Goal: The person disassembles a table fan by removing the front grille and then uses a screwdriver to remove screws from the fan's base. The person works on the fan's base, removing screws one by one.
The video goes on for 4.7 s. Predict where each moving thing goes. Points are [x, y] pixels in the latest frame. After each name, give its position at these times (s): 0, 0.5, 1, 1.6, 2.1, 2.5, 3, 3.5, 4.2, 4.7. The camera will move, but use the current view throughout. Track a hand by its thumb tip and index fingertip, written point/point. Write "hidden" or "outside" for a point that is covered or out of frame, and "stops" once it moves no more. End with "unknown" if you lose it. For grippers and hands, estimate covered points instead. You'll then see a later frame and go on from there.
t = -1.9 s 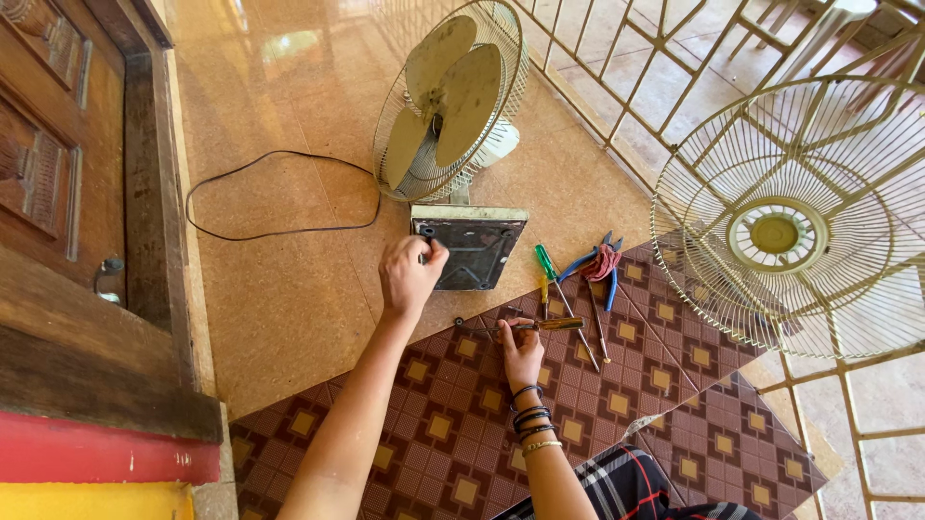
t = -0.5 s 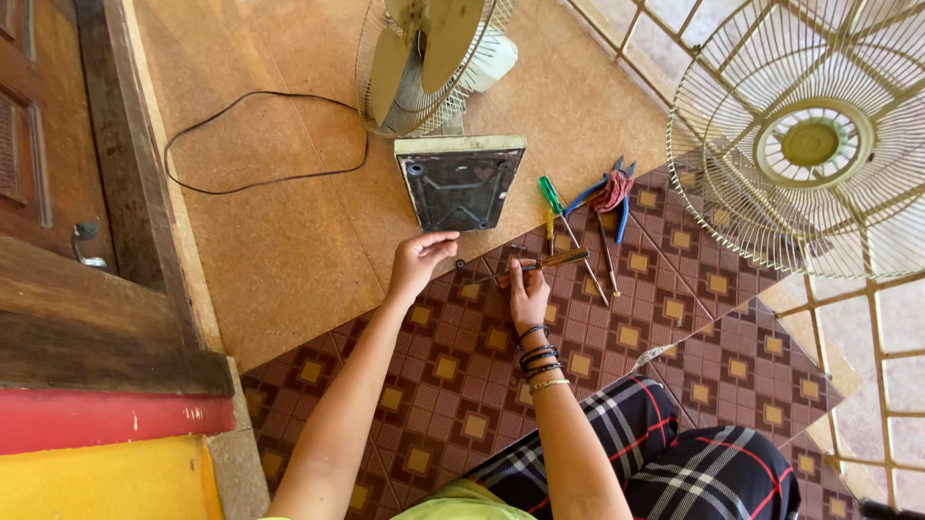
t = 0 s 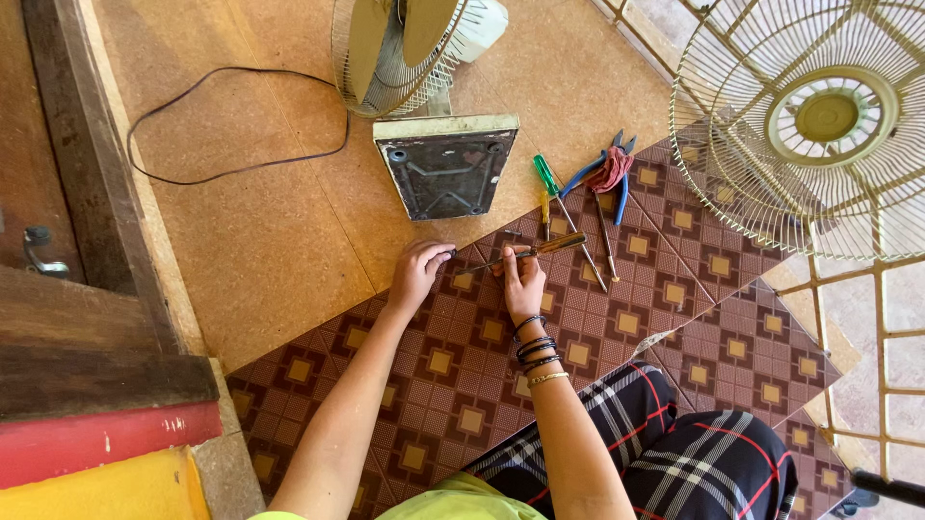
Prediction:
amber-handled screwdriver: [529, 251] [530, 251] [529, 251] [527, 251] [532, 251] [534, 253] [553, 254] [552, 251] [548, 250] [553, 236]
small black rubber foot: [452, 253] [446, 246] [438, 238] [495, 256] [464, 278] [455, 279] [451, 282] [453, 287] [460, 268] [447, 255]
left hand: [447, 253]/[450, 243] [453, 260]/[460, 243] [430, 240]/[437, 228] [486, 269]/[482, 252] [462, 282]/[464, 270] [452, 283]/[458, 271] [448, 284]/[452, 276] [449, 278]/[446, 282] [463, 278]/[462, 262] [448, 263]/[449, 250]
right hand: [508, 250]/[505, 253] [506, 250]/[504, 253] [507, 249]/[504, 254] [505, 250]/[504, 255] [511, 249]/[506, 254] [515, 250]/[510, 254] [535, 248]/[526, 256] stops

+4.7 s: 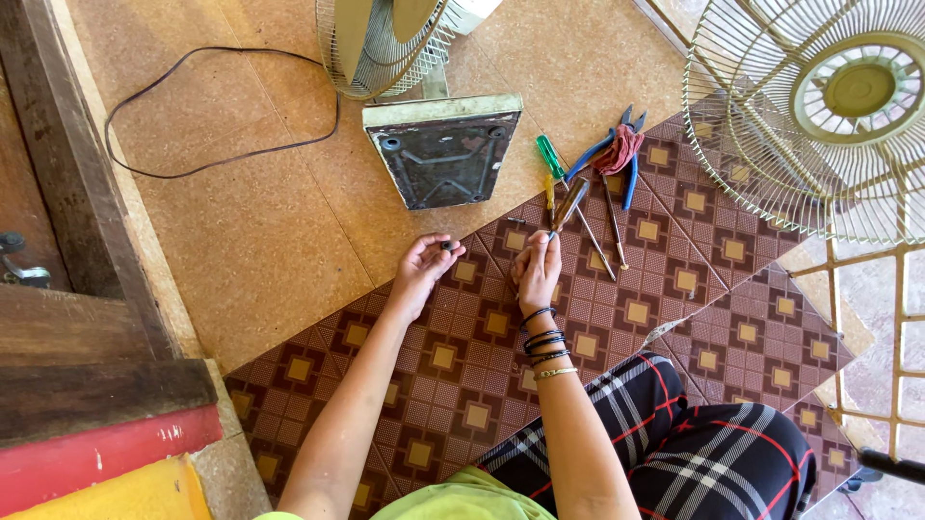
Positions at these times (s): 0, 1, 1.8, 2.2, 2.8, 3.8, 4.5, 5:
amber-handled screwdriver: [558, 224] [541, 229] [532, 233] [525, 234] [495, 240] [485, 261] [495, 256] [495, 253]
left hand: [448, 254]/[449, 240] [460, 255]/[451, 246] [460, 256]/[453, 246] [458, 255]/[451, 246] [455, 253]/[449, 243] [455, 252]/[426, 267] stops
right hand: [543, 235]/[530, 244] [522, 240]/[522, 246] [516, 242]/[516, 250] [520, 249]/[509, 246] [499, 259]/[500, 252] [494, 272]/[495, 259] [500, 268]/[495, 255] [504, 267]/[501, 253]

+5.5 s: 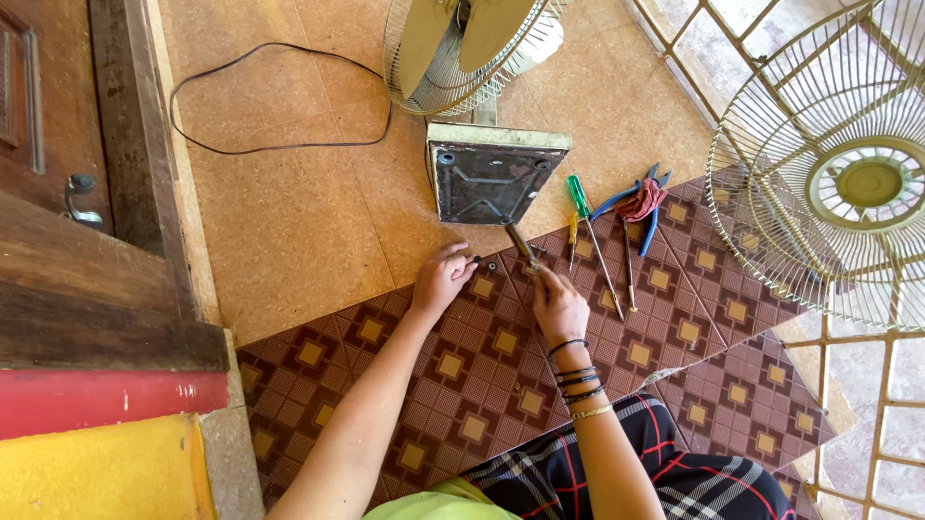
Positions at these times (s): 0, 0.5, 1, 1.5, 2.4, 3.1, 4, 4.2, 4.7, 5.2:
amber-handled screwdriver: [532, 264] [540, 264] [541, 273] [541, 270] [573, 282] [557, 271] [547, 263] [538, 261] [534, 271] [546, 264]
small black rubber foot: [476, 260] [494, 267] [559, 237] [568, 250] stops
left hand: [472, 264]/[452, 276] [488, 269]/[492, 258] [557, 239]/[555, 235] [537, 231]/[526, 226] [534, 168]/[535, 155] [536, 204]/[529, 193] [537, 196]/[527, 196] [539, 198]/[520, 195] [539, 194]/[523, 194] [545, 194]/[523, 192]
right hand: [536, 280]/[538, 270] [541, 278]/[546, 267] [541, 282]/[546, 271] [542, 283]/[545, 272] [572, 290]/[577, 283] [550, 259]/[561, 263] [546, 269]/[546, 250] [541, 272]/[540, 251] [552, 273]/[515, 268] [539, 266]/[530, 271]

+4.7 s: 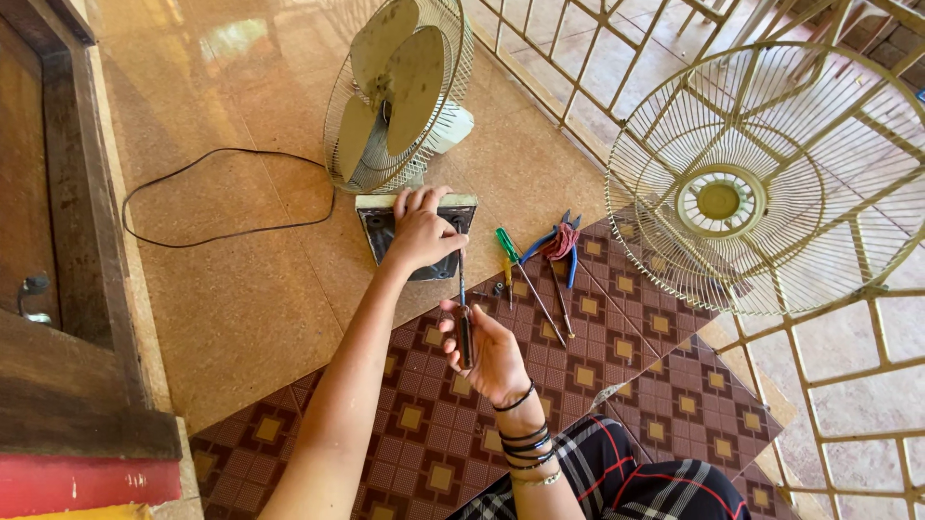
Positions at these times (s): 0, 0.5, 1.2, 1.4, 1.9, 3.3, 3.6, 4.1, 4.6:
right hand: [480, 305]/[447, 306] [468, 302]/[462, 308] [493, 290]/[468, 293] [484, 291]/[465, 297] [471, 298]/[457, 299] [477, 291]/[462, 297] [478, 292]/[463, 297] [477, 290]/[463, 295] [464, 292]/[460, 299]

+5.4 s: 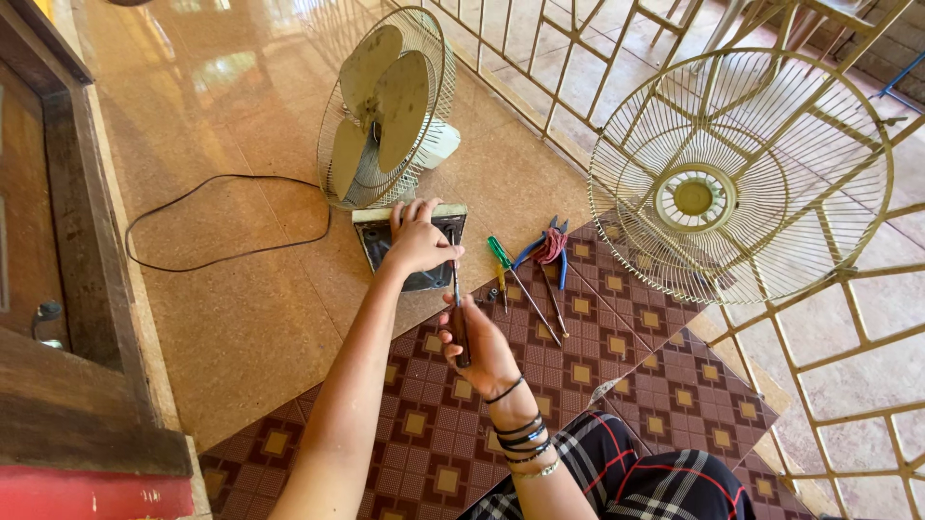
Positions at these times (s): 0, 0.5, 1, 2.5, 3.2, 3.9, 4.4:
right hand: [465, 302]/[448, 303] [452, 309]/[441, 302] [461, 304]/[442, 302] [482, 308]/[456, 307] [481, 315]/[462, 310] [470, 312]/[446, 311] [470, 319]/[461, 313]

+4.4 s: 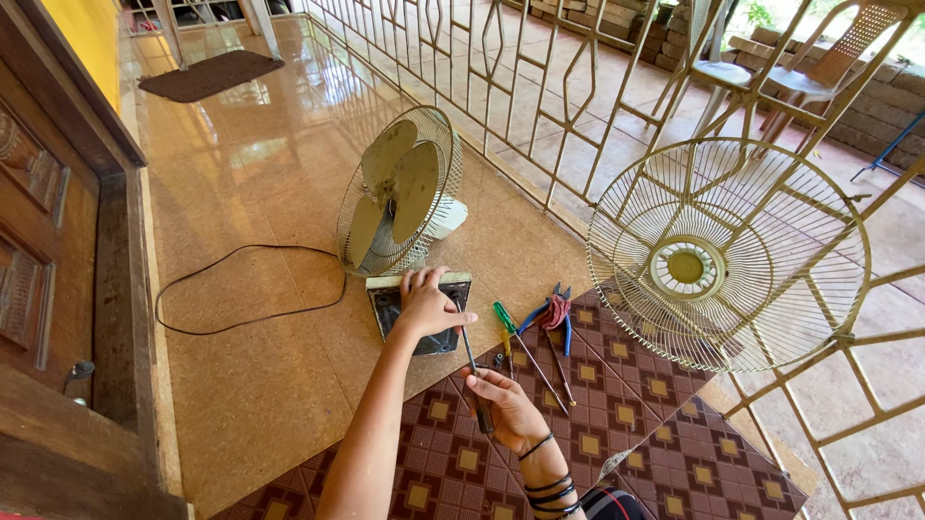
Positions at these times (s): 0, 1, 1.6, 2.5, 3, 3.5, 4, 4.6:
amber-handled screwdriver: [476, 376] [501, 395] [503, 393] [508, 391] [488, 365] [474, 364] [474, 363] [460, 371]
small black rubber foot: [455, 296] [481, 329] [482, 329] [491, 344] [497, 354] stops
left hand: [476, 322]/[456, 321] [454, 294]/[449, 293] [481, 339]/[468, 323] [478, 333]/[473, 332] [460, 297]/[442, 298] [459, 305]/[448, 301] [459, 305]/[448, 301] [464, 313]/[450, 311]
right hand: [473, 380]/[465, 374] [499, 411]/[505, 397] [501, 411]/[507, 398] [503, 402]/[506, 387] [483, 372]/[488, 377] [476, 368]/[475, 373] [474, 367]/[475, 373] [465, 370]/[457, 371]

